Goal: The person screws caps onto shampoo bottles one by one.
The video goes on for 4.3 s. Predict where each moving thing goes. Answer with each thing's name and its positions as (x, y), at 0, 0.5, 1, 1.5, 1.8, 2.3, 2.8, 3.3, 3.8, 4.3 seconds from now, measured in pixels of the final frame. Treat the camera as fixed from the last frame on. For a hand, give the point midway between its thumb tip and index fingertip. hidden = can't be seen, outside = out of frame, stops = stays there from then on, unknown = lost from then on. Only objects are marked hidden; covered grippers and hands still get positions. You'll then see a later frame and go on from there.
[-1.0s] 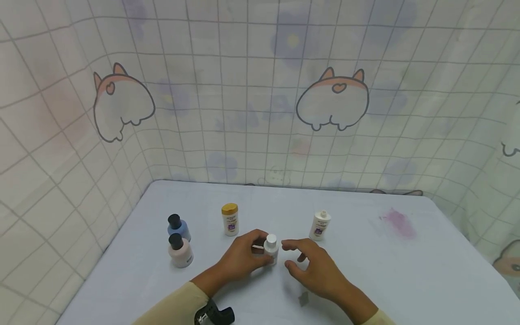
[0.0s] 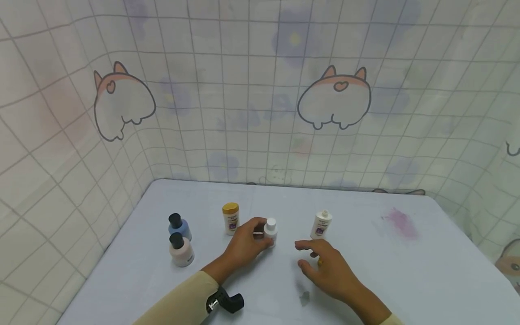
small white bottle with white cap: (271, 232) (270, 228) (269, 223) stops
left hand: (270, 230) (270, 225) (269, 220) (267, 218) (266, 213) (274, 207) (288, 213) (301, 226) (304, 228) (308, 225)
right hand: (295, 250) (300, 252) (304, 253) (308, 253) (311, 254) (313, 253) (317, 254) (323, 254) stops

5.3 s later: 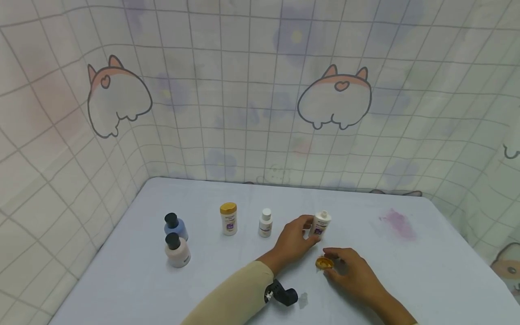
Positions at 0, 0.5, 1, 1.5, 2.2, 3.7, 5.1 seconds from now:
white shampoo bottle with purple label: (320, 226) (320, 225) (318, 229) (315, 237) (305, 250) (297, 260) (297, 260)
golden yellow bottle cap: (324, 263) (324, 264) (330, 261) (332, 260) (330, 260) (324, 258) (313, 247)
left hand: (315, 224) (315, 225) (314, 229) (310, 237) (302, 249) (296, 258) (296, 260)
right hand: (321, 257) (321, 257) (325, 259) (326, 257) (323, 257) (319, 254) (309, 243)

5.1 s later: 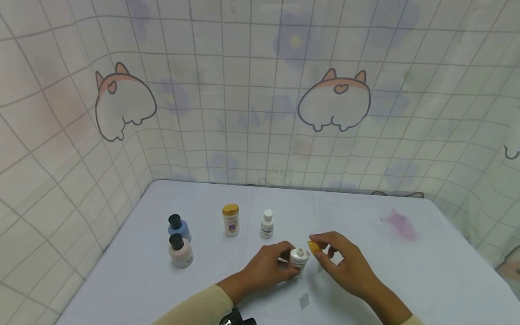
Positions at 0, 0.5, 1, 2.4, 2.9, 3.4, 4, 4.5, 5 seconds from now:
golden yellow bottle cap: (314, 246) (307, 244) (303, 247) stops
right hand: (310, 243) (305, 242) (301, 247) (298, 251) (298, 252) (300, 253) (298, 253) (295, 247) (294, 246)

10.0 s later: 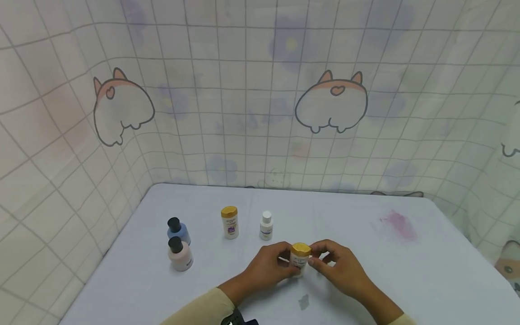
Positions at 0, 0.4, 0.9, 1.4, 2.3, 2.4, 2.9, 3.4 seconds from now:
white shampoo bottle with purple label: (299, 262) (299, 256) (300, 248) (302, 240) (305, 233) stops
golden yellow bottle cap: (301, 248) (301, 243) (302, 234) (304, 227) (306, 221) stops
left hand: (297, 258) (297, 251) (299, 243) (300, 237) (303, 231) stops
right hand: (306, 252) (310, 251) (314, 250) (316, 249) stops

